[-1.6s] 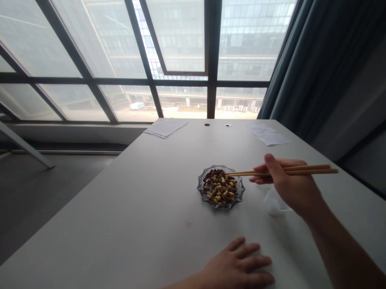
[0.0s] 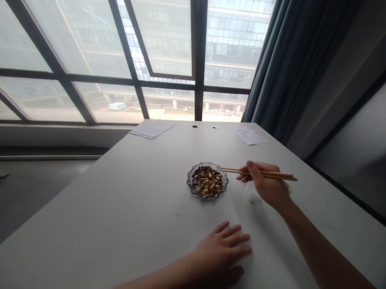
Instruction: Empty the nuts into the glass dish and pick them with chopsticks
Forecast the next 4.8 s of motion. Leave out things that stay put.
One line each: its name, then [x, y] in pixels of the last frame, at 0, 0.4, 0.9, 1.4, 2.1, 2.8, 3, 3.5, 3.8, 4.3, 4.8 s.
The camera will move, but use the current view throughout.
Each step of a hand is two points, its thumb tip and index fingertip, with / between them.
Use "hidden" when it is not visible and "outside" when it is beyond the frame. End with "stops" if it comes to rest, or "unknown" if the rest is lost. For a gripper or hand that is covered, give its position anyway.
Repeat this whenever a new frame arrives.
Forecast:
pair of wooden chopsticks: [258, 173] [217, 168] [223, 163] [222, 165] [224, 163] [217, 169] [222, 166] [219, 169] [218, 169] [221, 165] [289, 168]
small dark nut: hidden hidden hidden hidden hidden hidden hidden hidden hidden [199, 176] [240, 161]
left hand: [245, 277]/[255, 255] [240, 264]/[250, 255] stops
right hand: [246, 161]/[241, 170] [205, 160]/[206, 171] [210, 158]/[211, 168] [210, 164]/[213, 173] [212, 162]/[216, 172] [206, 168]/[210, 177] [209, 166]/[214, 175] [207, 168]/[211, 177] [206, 168]/[211, 178] [208, 160]/[211, 169] [294, 155]/[285, 163]

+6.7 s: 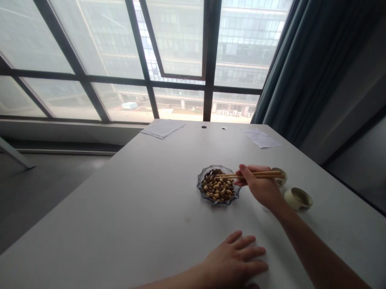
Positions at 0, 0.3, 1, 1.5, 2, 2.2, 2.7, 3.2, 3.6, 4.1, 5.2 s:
pair of wooden chopsticks: [250, 175] [237, 174] [232, 173] [234, 174] [238, 172] [242, 169] [243, 170] [238, 172] [239, 175] [238, 175] [246, 168]
left hand: outside/[266, 270] [254, 276]/[265, 270] stops
right hand: [237, 165]/[236, 174] [224, 171]/[227, 181] [220, 169]/[224, 180] [221, 171]/[227, 183] [224, 169]/[226, 180] [227, 164]/[228, 175] [229, 166]/[234, 179] [224, 170]/[226, 180] [224, 172]/[229, 184] [222, 172]/[225, 182] [233, 164]/[235, 174]

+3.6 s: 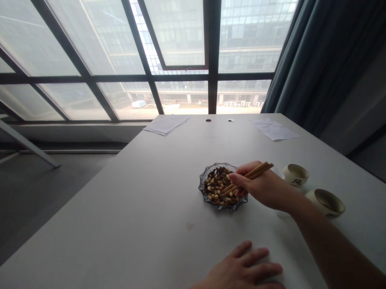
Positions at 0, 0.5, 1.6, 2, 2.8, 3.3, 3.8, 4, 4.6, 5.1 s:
pair of wooden chopsticks: [247, 178] [245, 178] [256, 169] [258, 167] [248, 172] [258, 167] [255, 170] [255, 169] [259, 166] [258, 166]
right hand: [228, 174]/[234, 188] [225, 174]/[230, 186] [239, 165]/[242, 175] [239, 164]/[248, 178] [232, 172]/[239, 184] [239, 162]/[242, 176] [235, 167]/[241, 182] [236, 165]/[243, 180] [241, 161]/[249, 176] [240, 163]/[247, 176]

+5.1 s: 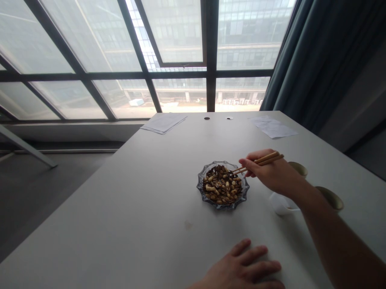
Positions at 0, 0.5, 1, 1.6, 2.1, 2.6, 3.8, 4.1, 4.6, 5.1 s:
pair of wooden chopsticks: [258, 164] [255, 164] [255, 163] [253, 165] [252, 165] [354, 167] [282, 197] [264, 192] [261, 195] [259, 193]
small dark nut: hidden hidden hidden hidden [231, 175] [267, 166] hidden hidden hidden hidden
left hand: outside/[279, 287] outside/[280, 288] outside/[281, 287] outside/[280, 287] outside/[279, 287] outside/[278, 284] outside outside outside outside/[283, 288]
right hand: [239, 161]/[246, 174] [237, 161]/[245, 173] [237, 161]/[247, 174] [236, 167]/[242, 174] [234, 161]/[247, 174] [306, 155]/[308, 168] [264, 191]/[264, 200] [249, 189]/[252, 198] stops

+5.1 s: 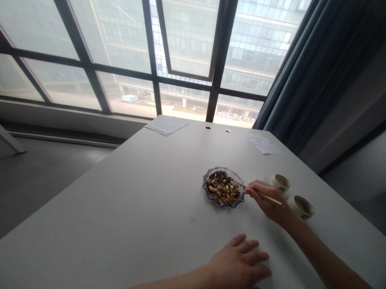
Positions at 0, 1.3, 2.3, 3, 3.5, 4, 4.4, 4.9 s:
pair of wooden chopsticks: [257, 193] [378, 250] [301, 205] [265, 193] [263, 187] [269, 191] [264, 191] [326, 204]
right hand: [248, 191]/[248, 197] [372, 233]/[360, 234] [288, 198]/[282, 202] [252, 191]/[251, 198] [251, 183]/[251, 193] [256, 183]/[255, 194] [253, 183]/[249, 191] [309, 189]/[298, 191]

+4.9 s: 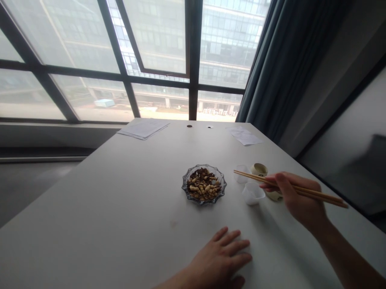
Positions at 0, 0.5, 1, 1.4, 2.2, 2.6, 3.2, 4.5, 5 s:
pair of wooden chopsticks: [289, 188] [259, 188] [232, 177] [236, 178] [341, 215] [347, 222] [264, 188] [243, 188] [240, 190]
left hand: [245, 284]/[252, 262] [245, 285]/[253, 263] [247, 285]/[251, 263] [247, 285]/[251, 263] [246, 286]/[254, 263] [243, 284]/[254, 262] [245, 286]/[253, 262] [243, 276]/[249, 262] [240, 268]/[248, 260]
right hand: [275, 176]/[267, 179] [243, 183]/[243, 193] [218, 177]/[226, 187] [224, 174]/[233, 187] [338, 200]/[326, 203] [340, 206]/[330, 209] [256, 178]/[250, 183] [233, 181]/[230, 185] [231, 182]/[228, 186]

